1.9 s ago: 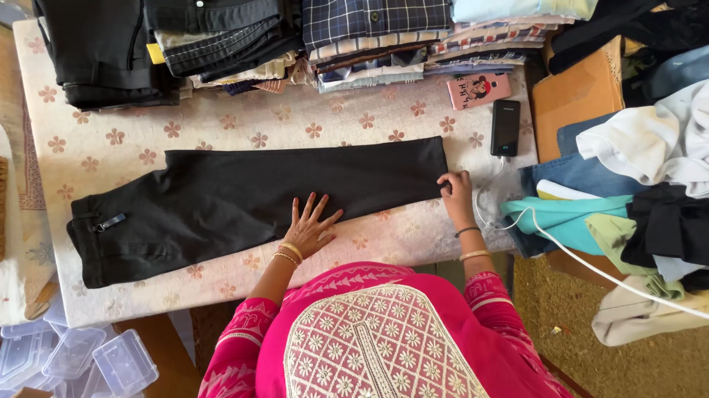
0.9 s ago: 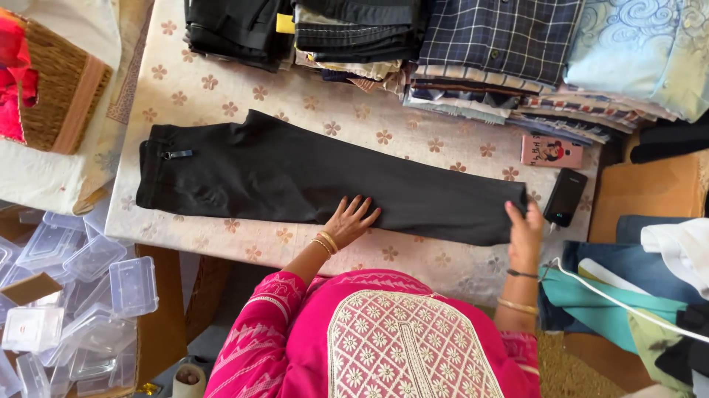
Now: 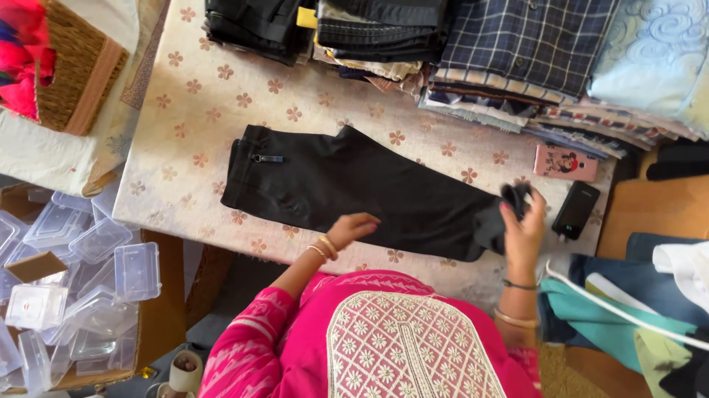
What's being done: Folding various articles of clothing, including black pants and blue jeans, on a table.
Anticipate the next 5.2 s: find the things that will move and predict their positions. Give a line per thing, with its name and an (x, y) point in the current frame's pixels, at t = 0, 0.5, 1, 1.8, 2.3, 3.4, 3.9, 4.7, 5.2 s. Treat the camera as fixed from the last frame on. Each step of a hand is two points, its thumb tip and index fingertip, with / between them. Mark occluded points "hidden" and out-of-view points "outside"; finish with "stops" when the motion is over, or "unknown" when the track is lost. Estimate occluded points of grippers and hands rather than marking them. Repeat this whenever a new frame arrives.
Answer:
black pants with zip pocket: (382, 199) (351, 182) (358, 182) (388, 199) (402, 209) (511, 203) (442, 212) (361, 174) (380, 186)
left hand: (375, 232)/(378, 225) (302, 179)/(322, 174) (334, 188)/(334, 166) (416, 172)/(426, 154) (435, 196)/(422, 190) (482, 166)/(482, 139) (381, 217)/(400, 183) (437, 252)/(445, 241) (361, 228)/(360, 201)
right hand: (502, 205)/(526, 185) (393, 226)/(397, 195) (413, 245)/(418, 225) (441, 237)/(447, 228) (490, 238)/(476, 221) (580, 256)/(638, 240) (567, 203)/(583, 190) (471, 140)/(469, 130) (455, 204)/(473, 194)

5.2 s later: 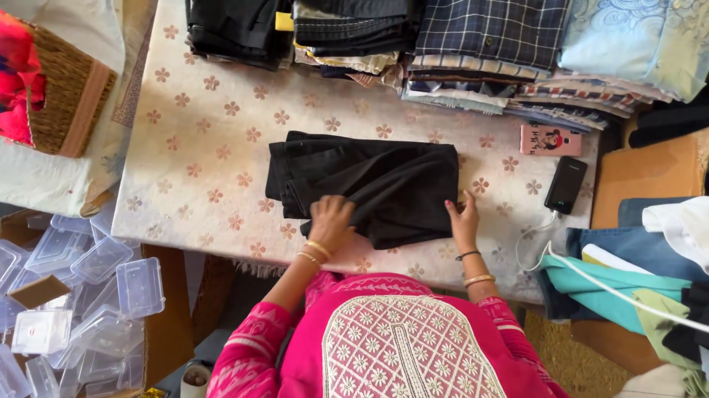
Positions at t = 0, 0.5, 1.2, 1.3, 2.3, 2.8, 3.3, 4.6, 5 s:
black pants with zip pocket: (371, 188) (397, 196) (408, 198) (407, 197) (409, 191) stops
left hand: (354, 229)/(352, 203) (328, 201)/(323, 196) (329, 176)/(319, 170) (328, 168)/(323, 163) (330, 148)/(322, 139) (350, 185)/(346, 180) (356, 157)/(348, 150) stops
right hand: (447, 201)/(463, 190) (484, 195)/(498, 191) (413, 225)/(390, 201) (413, 226)/(391, 203) (394, 175)/(393, 166) (426, 220)/(432, 206) (484, 187)/(507, 177) (482, 161)/(490, 156) (483, 163)/(482, 147)

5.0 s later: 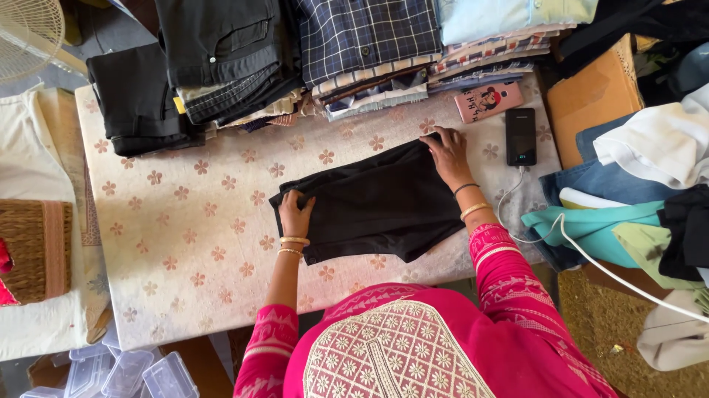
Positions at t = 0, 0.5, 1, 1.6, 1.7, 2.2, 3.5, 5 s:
left hand: (313, 197)/(302, 197) (312, 212)/(287, 194) (311, 227)/(294, 204) (308, 228)/(293, 219) (306, 230)/(299, 225) (313, 236)/(306, 216) (303, 241)/(306, 228) (306, 224)/(294, 217)
right hand: (431, 150)/(422, 137) (429, 150)/(426, 136) (424, 144)/(425, 133) (401, 164)/(406, 163) (397, 183)/(397, 174) (389, 226)/(392, 207) (367, 176)/(370, 174) (424, 189)/(428, 173)

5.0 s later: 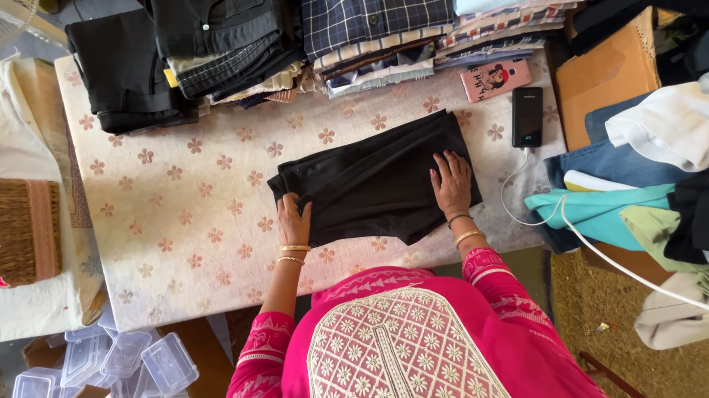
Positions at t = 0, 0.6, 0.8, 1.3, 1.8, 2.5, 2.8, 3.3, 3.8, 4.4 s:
left hand: (309, 204)/(297, 197) (284, 183)/(282, 182) (302, 182)/(296, 176) (302, 175)/(294, 170) (301, 186)/(295, 169) (297, 174)/(284, 166) (311, 196)/(293, 182) (310, 208)/(301, 190) (312, 226)/(306, 229) (305, 185)/(292, 184)
right hand: (431, 169)/(436, 153) (432, 168)/(436, 154) (433, 168)/(436, 153) (435, 169)/(438, 155) (435, 170)/(438, 155) (434, 168)/(437, 154) (435, 168)/(438, 154) (434, 167)/(437, 154) (433, 167)/(436, 154) (408, 149)/(407, 141)

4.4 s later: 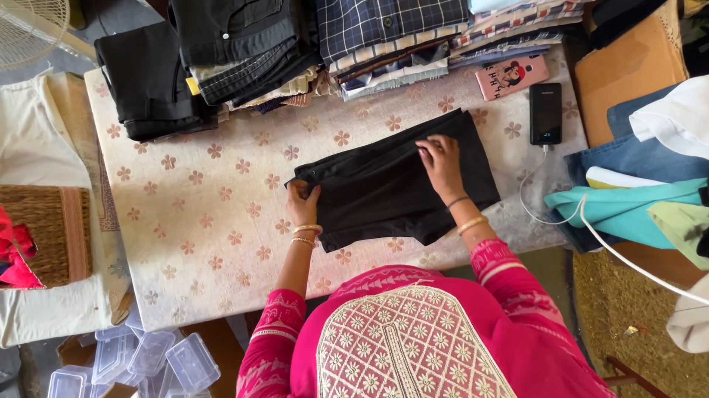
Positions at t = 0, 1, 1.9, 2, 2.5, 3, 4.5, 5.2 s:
left hand: (319, 186)/(305, 185) (325, 219)/(318, 209) (358, 208)/(342, 175) (356, 209)/(337, 177) (342, 214)/(324, 202) (364, 207)/(345, 176) (377, 231)/(376, 218) (405, 217)/(408, 211)
right hand: (421, 149)/(420, 141) (373, 171)/(368, 159) (409, 215)/(411, 209) (409, 214)/(410, 209) (394, 184)/(393, 155) (411, 165)/(419, 134) (439, 218)/(435, 211) (433, 240)/(434, 226)

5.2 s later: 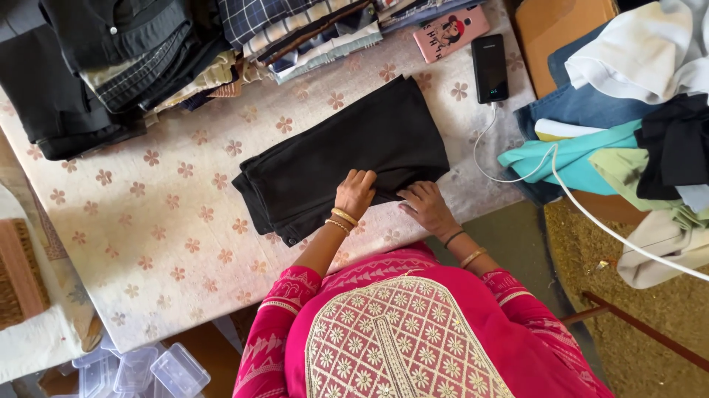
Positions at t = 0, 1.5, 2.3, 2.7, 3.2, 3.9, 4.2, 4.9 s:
left hand: (371, 188)/(372, 181) (378, 204)/(391, 193) (387, 225)/(396, 191) (358, 227)/(355, 209) (276, 185)/(246, 177) (335, 191)/(313, 166) (351, 199)/(337, 171) (376, 212)/(371, 182)
right hand: (400, 207)/(399, 193) (416, 181)/(424, 188) (402, 178)/(406, 173) (373, 182)/(378, 150) (385, 181)/(389, 150) (443, 159)/(436, 145) (448, 151)/(444, 134) (415, 144)/(416, 125)

